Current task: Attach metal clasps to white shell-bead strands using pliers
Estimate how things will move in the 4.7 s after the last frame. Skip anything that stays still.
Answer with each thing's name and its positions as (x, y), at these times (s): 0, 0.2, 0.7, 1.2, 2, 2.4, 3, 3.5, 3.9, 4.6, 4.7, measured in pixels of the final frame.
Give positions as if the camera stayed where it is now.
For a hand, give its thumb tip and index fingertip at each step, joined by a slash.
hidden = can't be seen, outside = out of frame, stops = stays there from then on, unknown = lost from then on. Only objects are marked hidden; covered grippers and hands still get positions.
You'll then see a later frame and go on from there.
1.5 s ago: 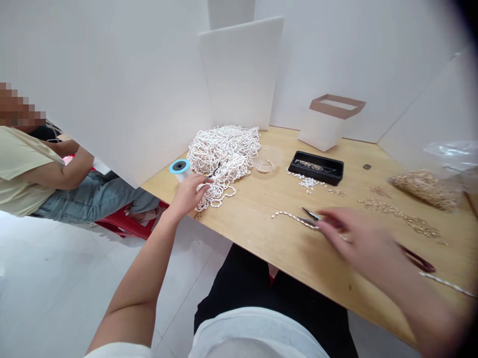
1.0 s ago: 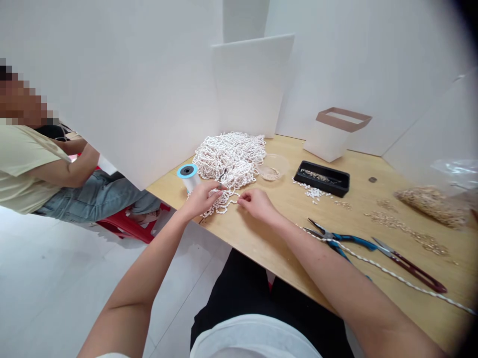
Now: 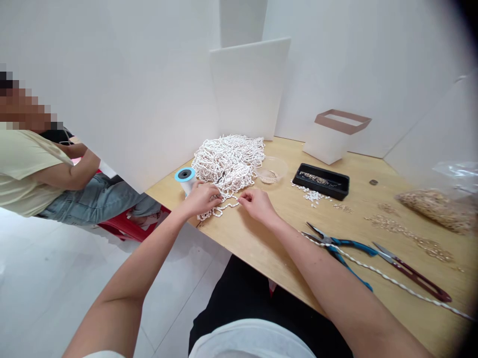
white shell-bead strand: (377, 271) (377, 271) (377, 271) (326, 215) (335, 188) (311, 194) (317, 223) (304, 226) (294, 230) (350, 230) (350, 230)
red-handled thread snips: (412, 272) (412, 272) (412, 272) (412, 272) hidden hidden (376, 258) (401, 267) (427, 275) stops
left hand: (220, 200)/(219, 203) (218, 199)/(218, 203) (236, 189)/(232, 194) (308, 178)/(300, 184) (253, 120)/(250, 120) (239, 137)/(243, 135) (270, 185)/(268, 181) (271, 201)/(275, 188) (268, 205)/(275, 194) (267, 225)/(270, 222) (272, 222)/(278, 220)
right hand: (235, 198)/(240, 203) (237, 199)/(241, 203) (250, 188)/(245, 188) (301, 175)/(287, 186) (319, 202)/(304, 197) (320, 233)/(316, 221) (381, 273)/(378, 269) (323, 223)/(320, 218) (263, 201)/(264, 209) (285, 214)/(290, 226) (288, 219)/(295, 232)

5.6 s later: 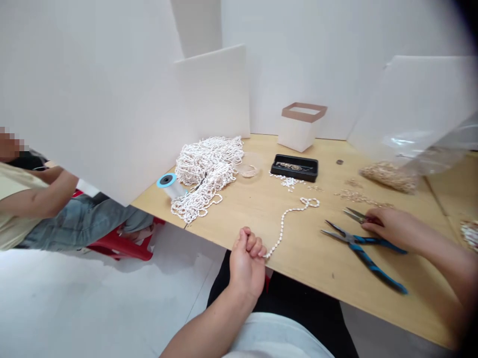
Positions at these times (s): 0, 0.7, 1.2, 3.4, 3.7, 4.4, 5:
white shell-bead strand: (283, 219) (272, 235) (274, 230) (279, 138) (278, 139) (299, 158) (330, 167)
red-handled thread snips: hidden (238, 224) (237, 221) (324, 213) (324, 213) (324, 213) (386, 232)
blue-handled pliers: (353, 241) (353, 241) (353, 241) (353, 241) (353, 241) (353, 241) (414, 242)
left hand: (243, 229)/(247, 235) (240, 227)/(246, 235) (241, 226)/(247, 233) (248, 81)/(255, 95) (253, 82)/(260, 98) (270, 89)/(272, 106) (325, 99)/(319, 117)

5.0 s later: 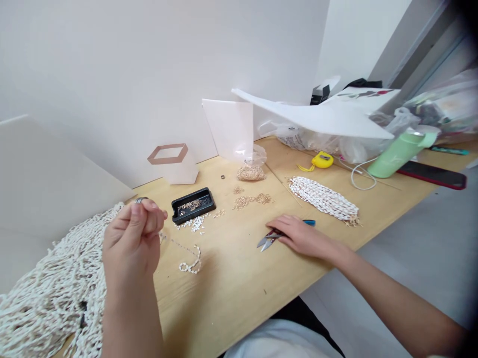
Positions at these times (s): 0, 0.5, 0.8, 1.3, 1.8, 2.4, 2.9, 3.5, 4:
white shell-bead strand: (193, 259) (196, 261) (192, 260) (175, 265) (157, 272) (155, 273) (155, 272) (153, 277) (157, 277)
left hand: (140, 202)/(155, 210) (190, 215)/(194, 211) (193, 221)/(192, 221) (184, 218)/(186, 221) (163, 225)/(167, 231) (157, 228)/(162, 234) (158, 227)/(164, 232) (158, 222)/(164, 226) (146, 213)/(168, 223)
right hand: (275, 237)/(265, 229) (280, 200)/(278, 200) (277, 200)/(276, 202) (185, 210)/(191, 212) (151, 214)/(160, 217) (153, 216)/(158, 219) (152, 219)/(156, 224) (147, 218)/(153, 218) (153, 215)/(157, 211)

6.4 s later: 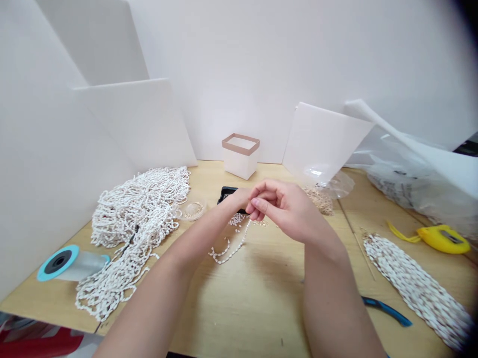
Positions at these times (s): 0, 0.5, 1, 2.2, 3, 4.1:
white shell-bead strand: (234, 251) (227, 251) (226, 251) (221, 251) stops
right hand: (252, 201)/(252, 203) (251, 191)/(252, 193) (253, 188)/(256, 189) (234, 183)/(241, 183) (234, 182)/(238, 186) (233, 181)/(237, 184)

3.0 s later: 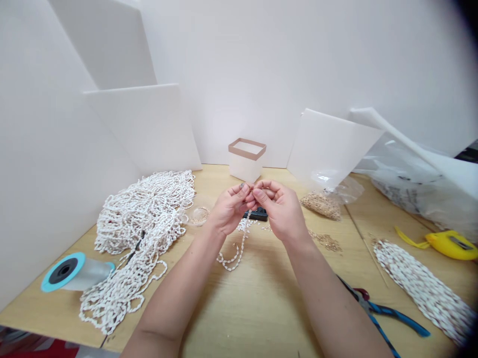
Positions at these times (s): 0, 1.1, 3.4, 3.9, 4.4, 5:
right hand: (252, 189)/(254, 191) (252, 187)/(253, 190) (264, 187)/(262, 187) (262, 187)/(261, 187) (257, 186)/(256, 188) (250, 188)/(252, 189)

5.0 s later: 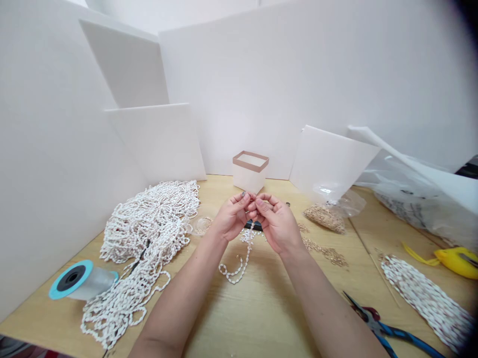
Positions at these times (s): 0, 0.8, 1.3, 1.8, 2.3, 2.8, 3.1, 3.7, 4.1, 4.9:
left hand: (253, 196)/(254, 200) (253, 196)/(253, 199) (268, 199)/(261, 199) unknown

